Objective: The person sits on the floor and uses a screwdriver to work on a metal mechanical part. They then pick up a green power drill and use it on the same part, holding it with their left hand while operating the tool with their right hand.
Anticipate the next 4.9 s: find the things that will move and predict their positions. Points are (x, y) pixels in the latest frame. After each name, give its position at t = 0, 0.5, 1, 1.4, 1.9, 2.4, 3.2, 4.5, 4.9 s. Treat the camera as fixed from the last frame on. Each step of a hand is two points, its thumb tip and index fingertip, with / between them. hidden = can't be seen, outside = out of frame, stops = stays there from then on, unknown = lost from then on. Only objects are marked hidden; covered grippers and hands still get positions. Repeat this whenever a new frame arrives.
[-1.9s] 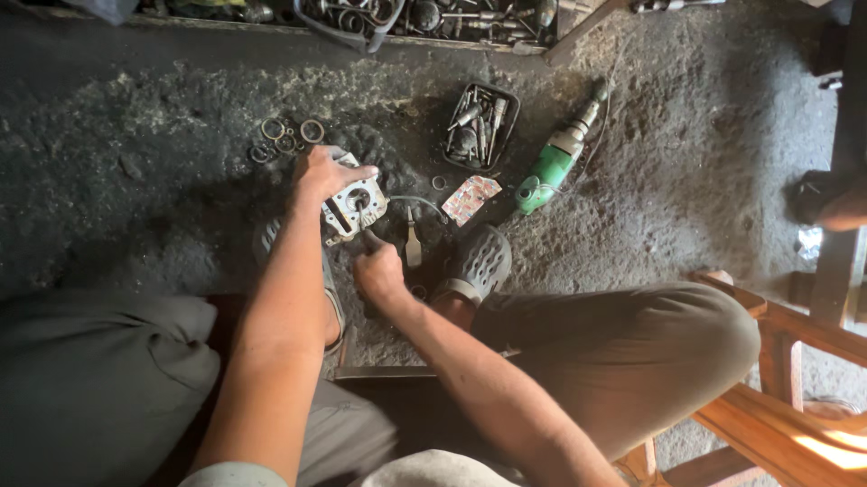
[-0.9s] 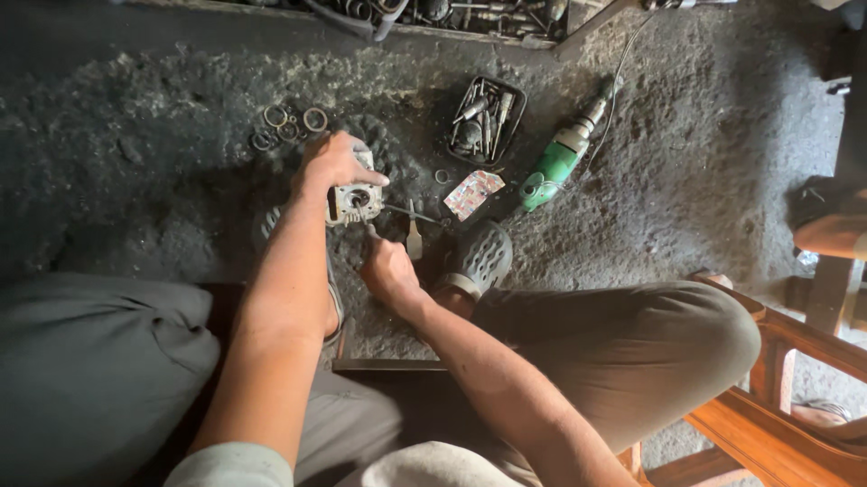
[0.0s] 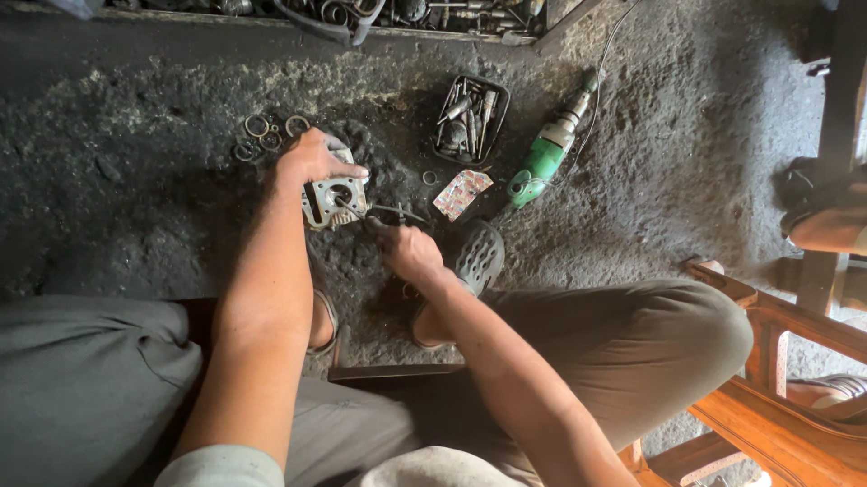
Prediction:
green-handled screwdriver: (381, 230) (388, 217) (400, 225) (399, 212) (391, 194) (397, 200) (396, 198) (345, 227) (360, 221)
left hand: (363, 177)/(342, 150) (360, 181)/(339, 154) (368, 189)/(349, 156) (371, 196)/(353, 160) (370, 199)/(355, 164) (360, 189)/(358, 167) (374, 199)/(356, 163) (332, 140)/(269, 158) (344, 147)/(276, 156)
right hand: (383, 251)/(380, 236) (394, 236)/(382, 223) (388, 222)/(392, 212) (395, 213)/(413, 204) (389, 196)/(396, 182) (383, 207)/(403, 190) (381, 206)/(407, 191) (336, 208)/(331, 226) (356, 198)/(355, 226)

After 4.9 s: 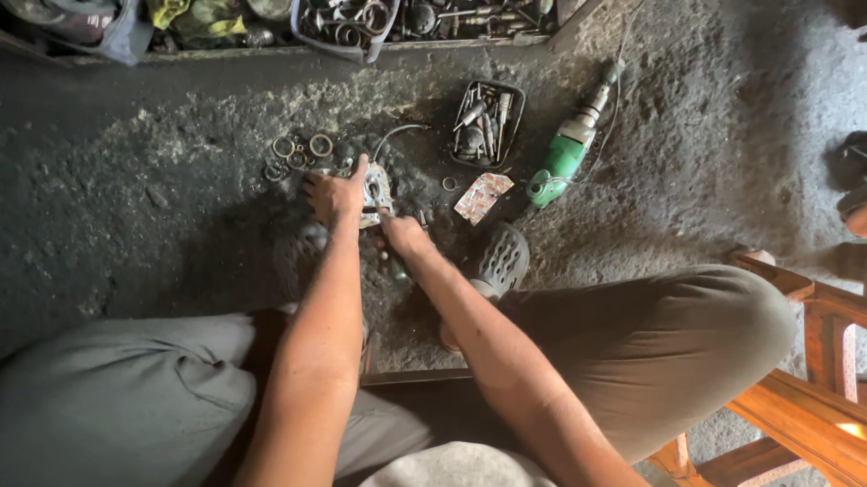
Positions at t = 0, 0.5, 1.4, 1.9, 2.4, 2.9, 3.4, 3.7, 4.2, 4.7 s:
metal engine cylinder head: (367, 192) (360, 193) (360, 196) (359, 195) (351, 199) (358, 208) (364, 202) (366, 198) (361, 194) (359, 186)
green-handled screwdriver: (386, 230) (385, 228) (382, 247) (381, 248) (377, 235) (383, 253) (383, 245) (388, 243) (391, 243) (400, 201)
left hand: (368, 159)/(305, 173) (367, 167)/(328, 166) (367, 167)/(329, 157) (368, 165)/(330, 157) (361, 175)/(321, 174) (383, 187)/(343, 147) (391, 189)/(361, 165) (391, 172)/(355, 153) (382, 157)/(355, 153) (282, 133)/(281, 157)
right hand: (381, 207)/(381, 235) (375, 210)/(372, 238) (369, 250)/(381, 249) (371, 246)/(374, 247) (367, 220)/(369, 230) (380, 257)/(387, 260) (378, 256)/(384, 258) (382, 252)/(390, 238) (383, 243)/(391, 245) (392, 200)/(398, 180)

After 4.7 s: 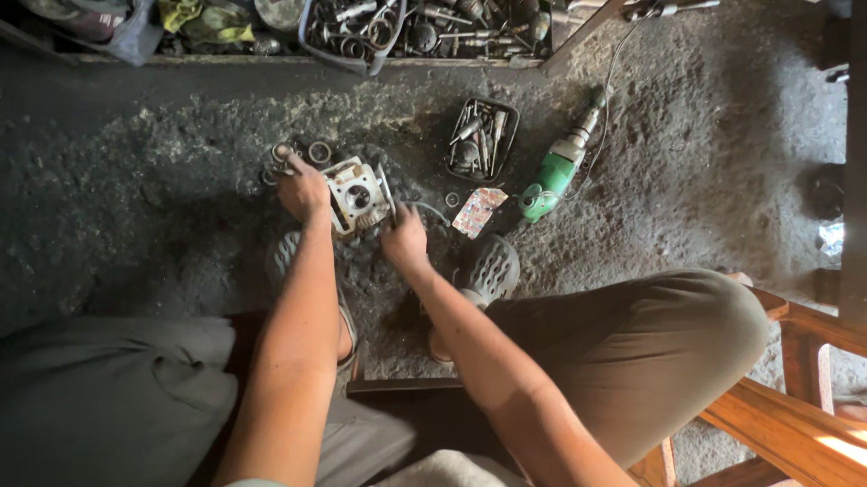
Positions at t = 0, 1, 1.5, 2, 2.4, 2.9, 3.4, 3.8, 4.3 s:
metal engine cylinder head: (354, 196) (359, 202) (373, 205) (373, 207) (388, 209) (381, 206) (387, 208) (384, 205) (372, 203)
green-handled screwdriver: (394, 212) (410, 191) (443, 214) (419, 211) (461, 211) (445, 209) (458, 217) (448, 218) (447, 220)
left hand: (281, 140)/(278, 164) (338, 171)/(321, 177) (369, 165)/(355, 165) (367, 176)/(359, 171) (401, 163)/(385, 162) (398, 166)/(387, 168) (403, 166)/(389, 165) (398, 161)/(385, 164) (387, 159)/(373, 162)
right hand: (386, 210)/(393, 191) (394, 186)/(396, 179) (446, 226)/(451, 215) (407, 200)/(415, 196) (454, 216)/(457, 200) (423, 217)/(449, 198) (443, 217)/(487, 197) (440, 221)/(455, 197) (432, 220)/(470, 216)

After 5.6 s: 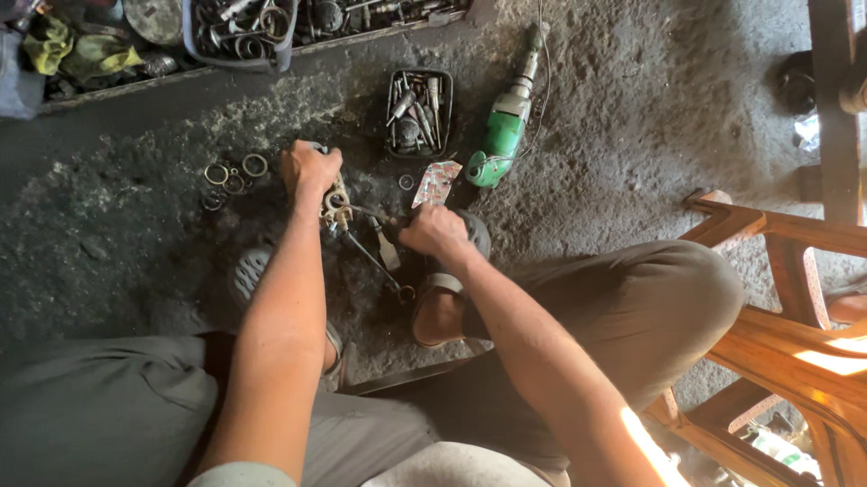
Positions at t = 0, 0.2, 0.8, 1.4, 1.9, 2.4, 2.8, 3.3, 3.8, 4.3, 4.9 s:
metal engine cylinder head: (333, 198) (334, 196) (335, 194) (341, 194) (338, 194) (315, 197) (307, 214) (308, 216) (299, 215) stops
green-handled screwdriver: (402, 227) (401, 230) (369, 256) (365, 258) (339, 256) (327, 248) (323, 256) (329, 259) (346, 253) (353, 254) (344, 253)
left hand: (334, 149)/(324, 154) (334, 147)/(323, 153) (336, 146)/(326, 154) (342, 147)/(330, 154) (338, 147)/(327, 152) (275, 155)/(272, 168) (259, 219)/(274, 223) (258, 212)/(273, 220) (250, 211)/(269, 209) (251, 214)/(264, 215) (250, 213)/(262, 216)
right hand: (394, 227)/(426, 215) (399, 235)/(423, 225) (358, 273)/(371, 273) (359, 270)/(362, 282) (322, 265)/(338, 281) (317, 238)/(330, 256) (317, 252)/(336, 260) (324, 254)/(342, 254) (337, 258)/(354, 256) (344, 262)/(363, 261) (344, 253)/(359, 253)

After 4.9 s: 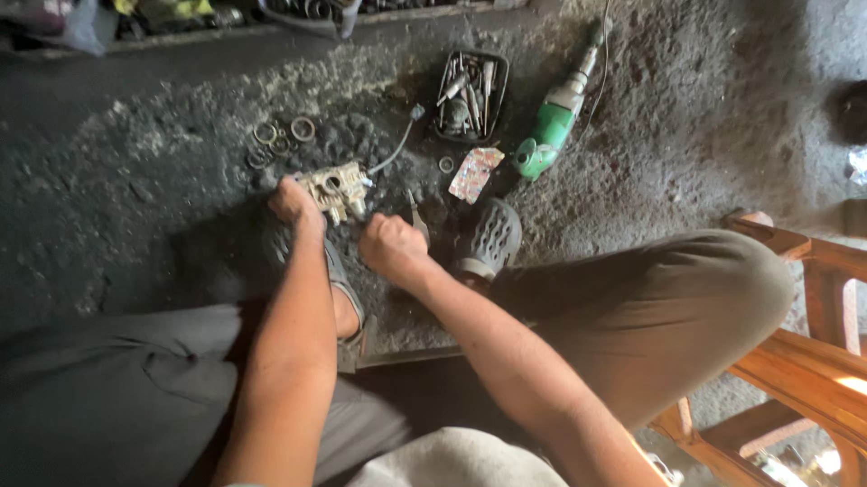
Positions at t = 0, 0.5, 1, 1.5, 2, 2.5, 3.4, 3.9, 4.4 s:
metal engine cylinder head: (332, 192) (331, 190) (370, 185) (383, 182) (383, 184) (378, 187) (378, 194) (379, 201) (381, 201)
green-handled screwdriver: (371, 229) (370, 236) (411, 200) (450, 186) (441, 187) (440, 181) (447, 187) (441, 183) (435, 185)
left hand: (284, 179)/(294, 183) (286, 176)/(295, 183) (350, 138)/(351, 139) (387, 135)/(380, 139) (383, 138)/(376, 144) (382, 143)/(379, 143) (382, 151)/(380, 152) (384, 157)/(378, 152) (386, 158)/(382, 154)
right hand: (371, 229)/(386, 231) (369, 254)/(376, 253) (410, 168)/(415, 180) (446, 192)/(451, 176) (429, 190)/(443, 174) (431, 193)/(437, 177) (453, 192)/(458, 175) (438, 183)/(455, 164) (425, 194)/(447, 171)

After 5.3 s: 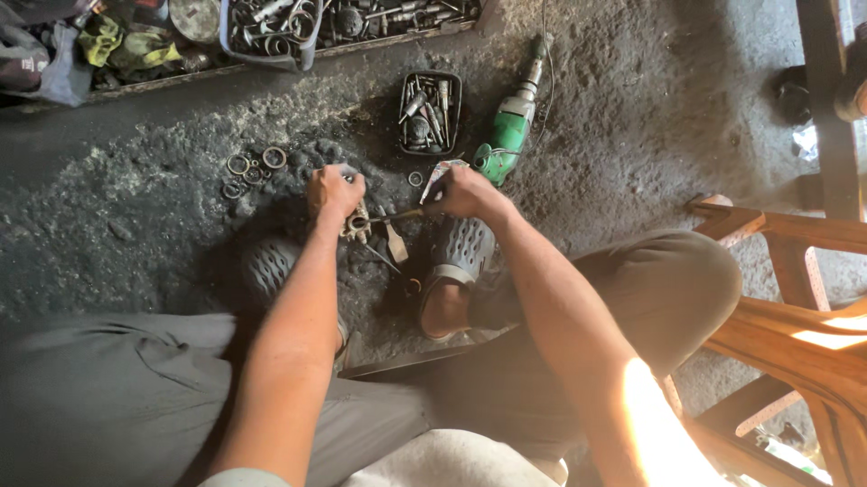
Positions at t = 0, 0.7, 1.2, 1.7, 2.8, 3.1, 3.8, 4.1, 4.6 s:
metal engine cylinder head: (354, 215) (355, 217) (351, 218) (349, 217) (341, 211) (342, 208) (344, 201) (344, 202) (334, 198)
green-handled screwdriver: (423, 210) (420, 209) (379, 244) (407, 222) (407, 224) (403, 240) (375, 244) (376, 249) (377, 252)
left hand: (355, 174)/(355, 174) (361, 181)/(362, 181) (357, 177)/(354, 176) (353, 179)/(350, 179) (343, 165)/(336, 168) (338, 161)/(331, 164) (322, 157)/(318, 163) (325, 162)/(325, 170) (310, 152)/(297, 160)
right hand: (422, 216)/(436, 198) (414, 215)/(433, 197) (379, 249)/(384, 257) (406, 226)/(415, 223) (400, 228)/(409, 223) (403, 240)/(406, 251) (388, 273)/(389, 267) (376, 249)/(384, 256) (375, 252)/(379, 253)

